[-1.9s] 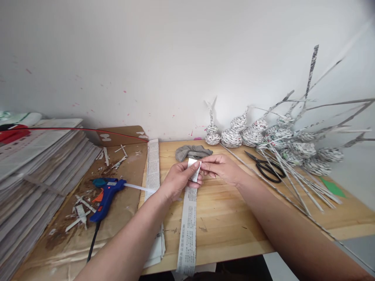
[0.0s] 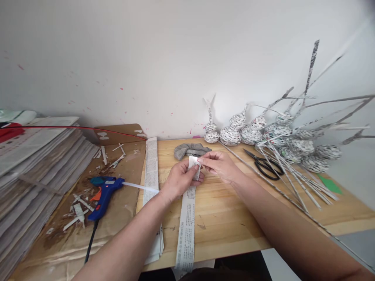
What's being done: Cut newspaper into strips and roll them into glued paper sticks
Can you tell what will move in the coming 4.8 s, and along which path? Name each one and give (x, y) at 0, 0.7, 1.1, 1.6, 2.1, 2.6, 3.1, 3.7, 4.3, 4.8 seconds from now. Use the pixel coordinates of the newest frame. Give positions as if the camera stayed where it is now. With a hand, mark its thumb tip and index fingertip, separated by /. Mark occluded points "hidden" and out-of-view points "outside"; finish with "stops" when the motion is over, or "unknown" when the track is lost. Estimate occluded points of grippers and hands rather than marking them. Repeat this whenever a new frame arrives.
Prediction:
left hand: (203, 165)/(202, 167) (203, 165)/(203, 168) (205, 170)/(202, 171) (207, 172)/(205, 173) (206, 171)/(205, 174) (205, 170)/(205, 171) (205, 171)/(205, 171) (205, 169)/(206, 171) (205, 168)/(205, 172) (200, 163)/(202, 167)
right hand: (199, 159)/(200, 162) (198, 163)/(198, 163) (197, 163)/(199, 166) (198, 161)/(203, 164) (198, 159)/(205, 165) (198, 161)/(197, 165) (198, 161)/(196, 165) (199, 161)/(197, 166) (205, 151)/(200, 154) (188, 145)/(191, 150)

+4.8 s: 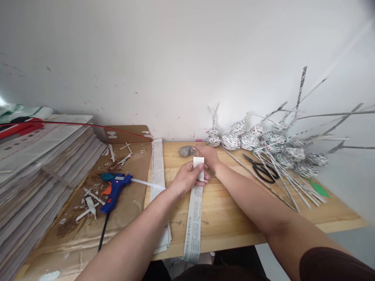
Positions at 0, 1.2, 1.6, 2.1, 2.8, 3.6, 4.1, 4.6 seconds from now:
right hand: (193, 148)/(195, 152) (205, 162)/(202, 167) (204, 161)/(202, 165) (204, 161)/(203, 166) (206, 162)/(202, 166) (209, 162)/(204, 166) (205, 162)/(202, 167) (203, 163)/(204, 167)

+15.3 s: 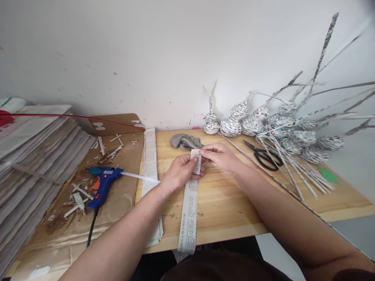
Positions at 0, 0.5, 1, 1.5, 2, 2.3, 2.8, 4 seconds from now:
grey cloth: (186, 141) (186, 141) (186, 141) (188, 143) (194, 145) stops
left hand: (201, 157)/(205, 161) (200, 158)/(202, 163) (200, 157)/(203, 162) (201, 158)/(204, 161) (199, 155)/(202, 159) (201, 155)/(204, 160) (203, 155)/(206, 161) (208, 165)/(207, 164)
right hand: (198, 151)/(197, 157) (196, 151)/(197, 158) (198, 146)/(199, 155) (202, 146)/(201, 150) (209, 137)/(205, 136) (199, 153)/(196, 159) (198, 151)/(199, 159) (196, 151)/(202, 157)

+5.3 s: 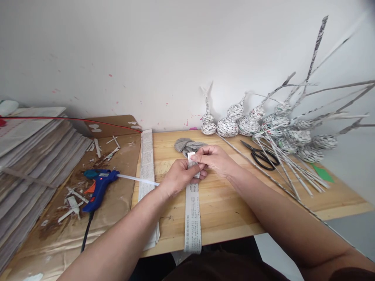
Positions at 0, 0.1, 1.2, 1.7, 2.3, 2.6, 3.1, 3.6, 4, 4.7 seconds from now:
left hand: (207, 164)/(207, 169) (207, 164)/(208, 170) (207, 164)/(211, 173) (208, 165)/(212, 174) (208, 167)/(213, 174) (208, 167)/(213, 176) (208, 168)/(213, 175) (209, 168)/(213, 177) (210, 169)/(213, 178) (211, 171)/(214, 180)

